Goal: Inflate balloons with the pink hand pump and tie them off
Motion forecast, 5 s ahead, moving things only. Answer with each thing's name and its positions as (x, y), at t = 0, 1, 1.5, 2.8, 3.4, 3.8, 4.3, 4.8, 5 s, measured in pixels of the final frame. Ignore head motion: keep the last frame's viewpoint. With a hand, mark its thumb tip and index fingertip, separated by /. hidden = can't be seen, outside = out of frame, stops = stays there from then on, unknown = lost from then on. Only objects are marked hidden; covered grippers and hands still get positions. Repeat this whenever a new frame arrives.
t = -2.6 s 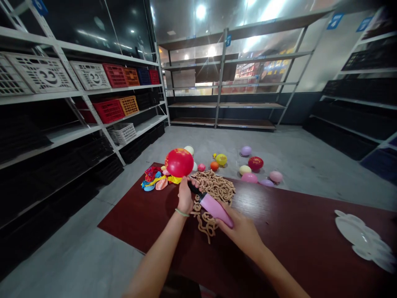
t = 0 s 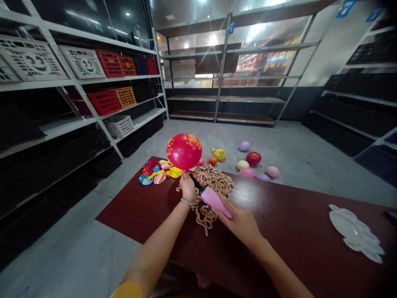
red balloon with gold print: (184, 151) (174, 148) (162, 147) (171, 153) (173, 156) (161, 154) (172, 158) (156, 159) (164, 156)
pink hand pump: (212, 199) (211, 200) (209, 202) (213, 206) (210, 202) (225, 211) (214, 205) (238, 216) (229, 212)
left hand: (190, 170)/(191, 173) (183, 167)/(184, 170) (178, 164)/(179, 167) (185, 171)/(186, 175) (188, 173)/(190, 177) (181, 169)/(181, 172) (191, 175)/(192, 179) (180, 171)/(180, 173) (185, 173)/(185, 176)
right hand: (218, 211)/(218, 192) (217, 212)/(216, 192) (217, 212)/(216, 193) (221, 220)/(217, 196) (218, 215)/(217, 193) (235, 224)/(226, 202) (223, 215)/(218, 195) (250, 226)/(238, 205) (238, 220)/(229, 201)

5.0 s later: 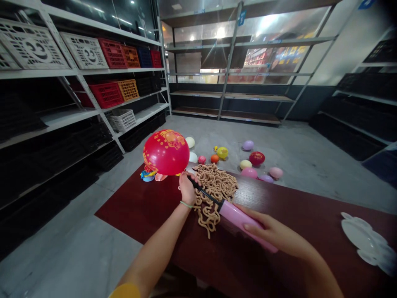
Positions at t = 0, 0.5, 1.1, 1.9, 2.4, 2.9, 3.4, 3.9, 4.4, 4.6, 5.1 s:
red balloon with gold print: (166, 152) (168, 149) (175, 151) (159, 134) (188, 147) (221, 153) (237, 173) (246, 180) (256, 187) stops
pink hand pump: (237, 218) (238, 220) (216, 208) (226, 190) (214, 198) (220, 217) stops
left hand: (188, 172)/(189, 175) (188, 170)/(189, 174) (193, 173)/(195, 178) (173, 163)/(176, 168) (191, 173)/(193, 177) (207, 181)/(204, 189) (214, 188)/(211, 197) (211, 190)/(205, 199) (204, 183)/(202, 189) (201, 181)/(201, 179) (224, 191)/(214, 186)
right hand: (244, 225)/(234, 204) (248, 232)/(237, 207) (223, 218)/(220, 196) (238, 204)/(234, 186) (224, 208)/(220, 189) (217, 190)/(203, 174) (216, 187)/(210, 179) (216, 189)/(211, 186) (224, 184)/(220, 180) (229, 180)/(223, 177) (225, 181)/(221, 179)

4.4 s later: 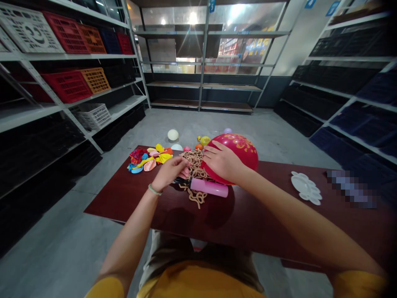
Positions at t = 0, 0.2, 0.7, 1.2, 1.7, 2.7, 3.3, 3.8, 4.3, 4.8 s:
red balloon with gold print: (231, 158) (234, 158) (233, 157) (237, 157) (235, 156) (238, 156) (219, 153) (174, 150) (170, 142) (197, 150)
short piece of beige rope: hidden hidden hidden hidden hidden hidden hidden hidden (215, 158) (228, 117)
left hand: (190, 161)/(189, 167) (188, 160)/(188, 159) (207, 164)/(199, 163) (198, 171)/(198, 174) (199, 163)/(197, 166) (204, 173)/(204, 172) (192, 150)/(189, 152) (139, 132)/(140, 131) (140, 140)/(141, 139) (173, 145)/(172, 147)
right hand: (207, 160)/(204, 159) (211, 157)/(206, 156) (207, 157)/(204, 157) (210, 162)/(207, 161) (207, 163)/(204, 160) (211, 165)/(208, 165) (201, 156)/(196, 146) (206, 163)/(203, 164) (215, 158)/(214, 158) (241, 93)/(246, 93)

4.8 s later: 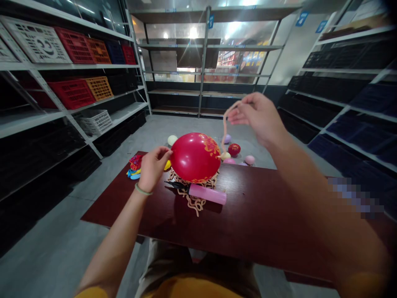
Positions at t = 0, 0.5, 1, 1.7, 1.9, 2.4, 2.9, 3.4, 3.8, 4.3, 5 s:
red balloon with gold print: (195, 157) (220, 181) (216, 173) (206, 143) (203, 132) (209, 147) (209, 159) (208, 166) (207, 161) (227, 175) (218, 171)
short piece of beige rope: (225, 127) (191, 142) (197, 153) (197, 156) (198, 156) (199, 159) (206, 159) (206, 164) (209, 170) (206, 174) (203, 170)
left hand: (172, 152)/(171, 154) (191, 159)/(191, 161) (193, 159)/(194, 160) (194, 153)/(191, 156) (194, 151)/(191, 155) (196, 154)/(193, 157) (199, 163)/(198, 161) (202, 173)/(204, 169) (205, 174)/(203, 179) (211, 181)/(203, 189) (202, 165)/(203, 175)
right hand: (236, 105)/(240, 105) (196, 139)/(194, 142) (208, 149)/(204, 153) (209, 162)/(203, 166) (200, 169)/(201, 167) (205, 168)/(203, 171) (218, 160)/(216, 160) (216, 163)/(214, 163) (217, 168)/(220, 174) (196, 163)/(205, 167) (208, 168)/(206, 166)

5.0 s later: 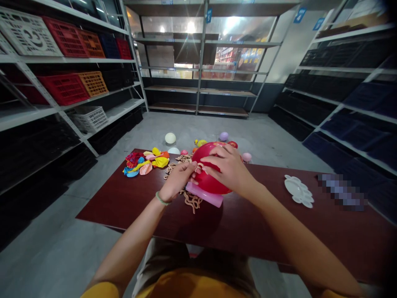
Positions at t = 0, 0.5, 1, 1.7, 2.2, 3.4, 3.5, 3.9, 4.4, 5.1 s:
red balloon with gold print: (214, 168) (211, 166) (215, 160) (211, 165) (207, 164) (200, 148) (201, 151) (203, 165) stops
short piece of beige rope: (199, 166) (200, 165) (199, 170) (198, 167) (194, 163) (194, 173) (194, 173) (196, 170) stops
left hand: (199, 162)/(200, 172) (200, 164)/(201, 170) (200, 169)/(198, 169) (203, 169)/(197, 171) (197, 163)/(193, 168) (194, 173)/(189, 174) (194, 174)/(187, 175) (199, 172)/(190, 174) stops
right hand: (205, 165)/(203, 163) (209, 163)/(207, 166) (208, 164)/(203, 166) (203, 166)/(203, 169) (202, 164)/(203, 167) (199, 171)/(201, 175) (199, 172)/(201, 176) (205, 169)/(206, 173) (209, 168)/(206, 171) (206, 166)/(206, 169)

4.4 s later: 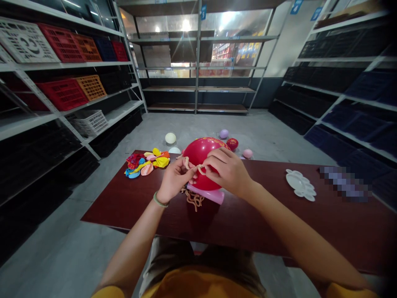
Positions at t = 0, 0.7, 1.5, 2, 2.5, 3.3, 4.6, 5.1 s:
red balloon with gold print: (207, 163) (204, 163) (204, 159) (215, 138) (228, 131) (224, 118) (180, 141) (180, 141)
short piece of beige rope: (197, 168) (197, 166) (199, 168) (201, 163) (217, 169) hidden hidden hidden
yellow uninflated balloon: hidden hidden hidden hidden hidden hidden (155, 163) (144, 163)
left hand: (199, 168)/(192, 171) (200, 168)/(192, 171) (201, 168)/(192, 172) (209, 167)/(201, 170) (216, 170)/(212, 168) (211, 138)/(195, 116) (135, 162)/(137, 162) (133, 162)/(138, 163)
right hand: (209, 165)/(206, 168) (206, 164)/(206, 166) (213, 165)/(209, 166) (234, 156)/(245, 143) (236, 147)/(253, 134) (230, 140)/(247, 124) (157, 161)/(154, 161) (150, 161)/(146, 162)

